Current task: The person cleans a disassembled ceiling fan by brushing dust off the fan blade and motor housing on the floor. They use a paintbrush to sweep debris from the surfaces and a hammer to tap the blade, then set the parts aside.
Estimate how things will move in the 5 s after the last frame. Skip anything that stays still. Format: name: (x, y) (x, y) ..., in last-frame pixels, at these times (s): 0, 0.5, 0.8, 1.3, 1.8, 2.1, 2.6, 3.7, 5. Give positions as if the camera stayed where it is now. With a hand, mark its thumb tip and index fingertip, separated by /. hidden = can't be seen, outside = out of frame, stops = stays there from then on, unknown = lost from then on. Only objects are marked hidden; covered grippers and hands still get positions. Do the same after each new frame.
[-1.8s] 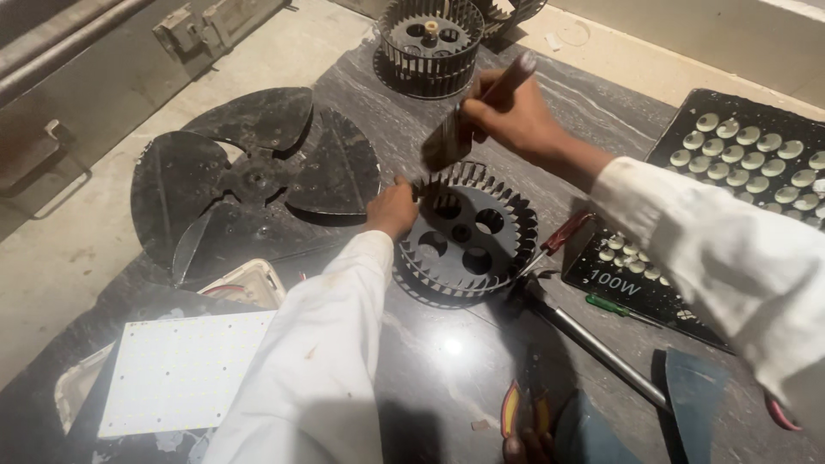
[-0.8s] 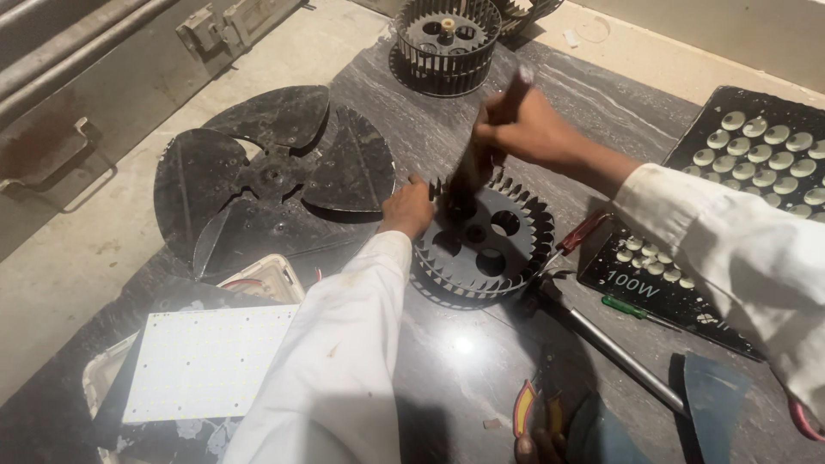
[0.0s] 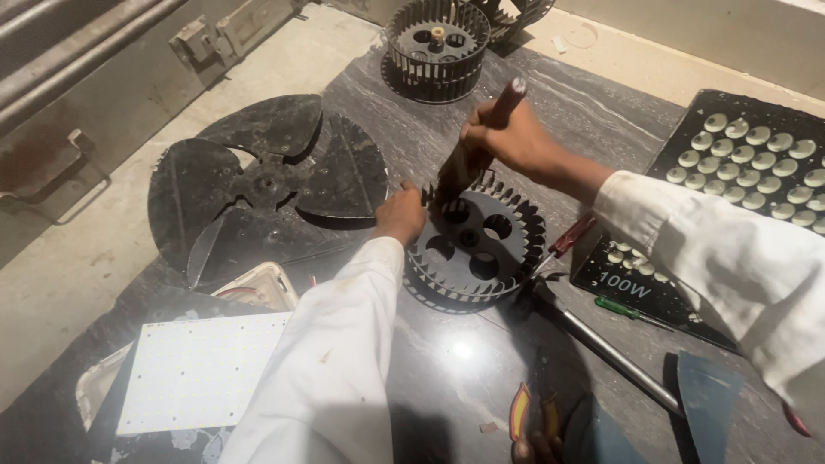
black slotted blower wheel: (473, 240) (476, 238) (475, 240) (475, 239) (467, 226) stops
paintbrush with dark red handle: (480, 142) (488, 100) (476, 138) (486, 130) (453, 181) (467, 141) (517, 82) (506, 107) (512, 131)
right hand: (471, 147)/(470, 150) (469, 121)/(469, 126) (468, 134)/(467, 136) (470, 131)/(469, 137) (460, 178)/(439, 176) (466, 131)/(463, 141) (498, 89)/(495, 94) (496, 99)/(496, 105) (504, 97)/(504, 105)

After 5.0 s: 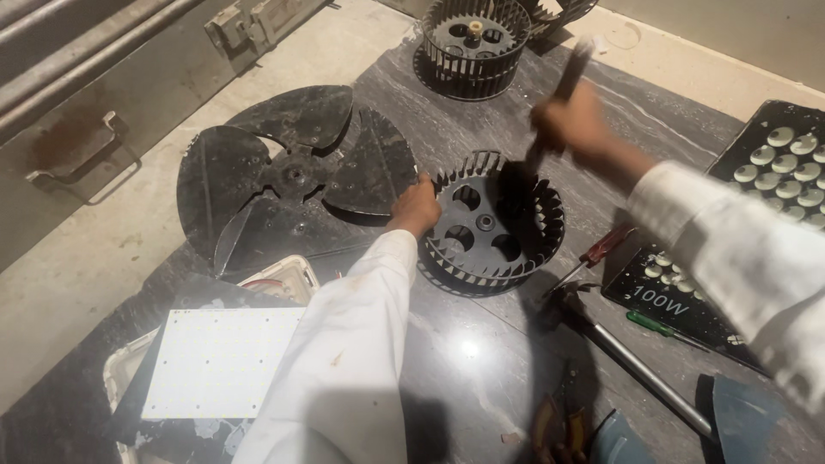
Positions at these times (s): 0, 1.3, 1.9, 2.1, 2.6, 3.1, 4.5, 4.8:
black slotted blower wheel: (490, 220) (485, 223) (479, 222) (473, 221) (482, 194) (468, 172) (472, 187) (483, 192)
paintbrush with dark red handle: (544, 133) (572, 87) (559, 126) (540, 114) (555, 94) (593, 23) (589, 63) (563, 55)
left hand: (429, 202)/(423, 179) (425, 203)/(420, 178) (419, 202)/(412, 181) (411, 202)/(405, 185) (442, 145)/(445, 129) (434, 153)/(458, 103) (460, 193)/(439, 109) (483, 206)/(467, 112)
right hand: (538, 97)/(538, 105) (558, 87)/(553, 96) (551, 107)/(549, 114) (531, 102)/(533, 108) (551, 78)/(549, 74) outside outside/(577, 35) (524, 35)/(539, 73)

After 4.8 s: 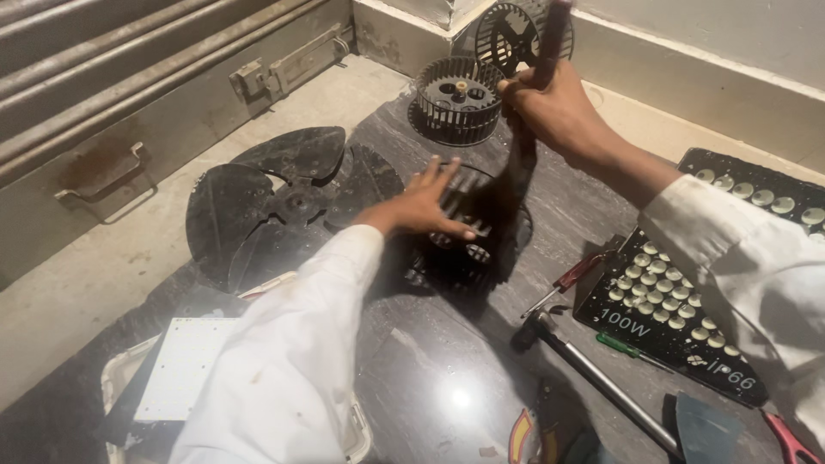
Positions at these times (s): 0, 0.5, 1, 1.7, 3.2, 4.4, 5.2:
black slotted blower wheel: (469, 227) (476, 223) (483, 226) (490, 235) (473, 239) (354, 141) (302, 193)
paintbrush with dark red handle: (532, 110) (564, 126) (566, 140) (570, 136) (497, 185) (526, 194) (531, 195)
left hand: (468, 239)/(455, 157) (474, 234)/(459, 155) (476, 241)/(470, 159) (490, 185)/(477, 162) (451, 184)/(457, 185) (331, 118)/(329, 108) (363, 210)/(372, 190)
right hand: (500, 93)/(513, 123) (525, 87)/(546, 127) (534, 101)/(537, 122) (543, 124)/(541, 145) (476, 188)/(469, 191) (508, 181)/(512, 195) (513, 188)/(515, 192)

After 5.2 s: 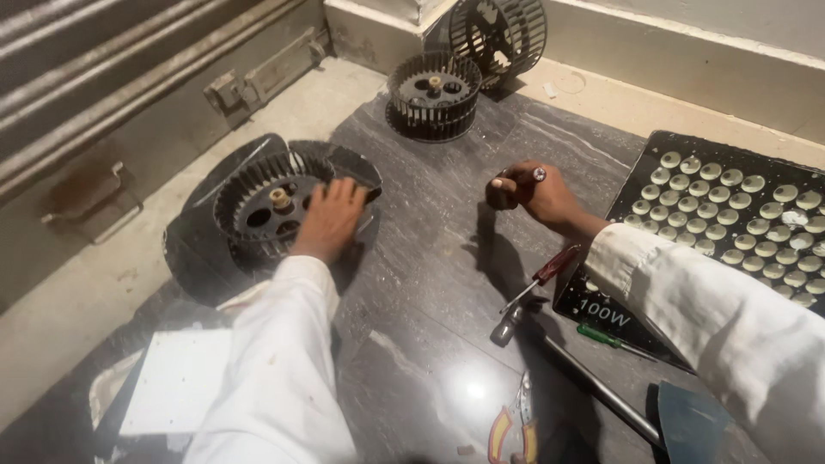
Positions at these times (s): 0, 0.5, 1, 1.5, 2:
paintbrush with dark red handle: (516, 186) (483, 176) (510, 151) (547, 114) (502, 84)
left hand: (349, 212)/(357, 192) (441, 174)/(440, 141) (459, 155)/(459, 129) (493, 149)/(492, 116) (471, 140)/(464, 127)
right hand: (496, 180)/(500, 184) (479, 162)/(478, 166) (505, 132)/(501, 150) (546, 88)/(542, 110) (511, 53)/(517, 53)

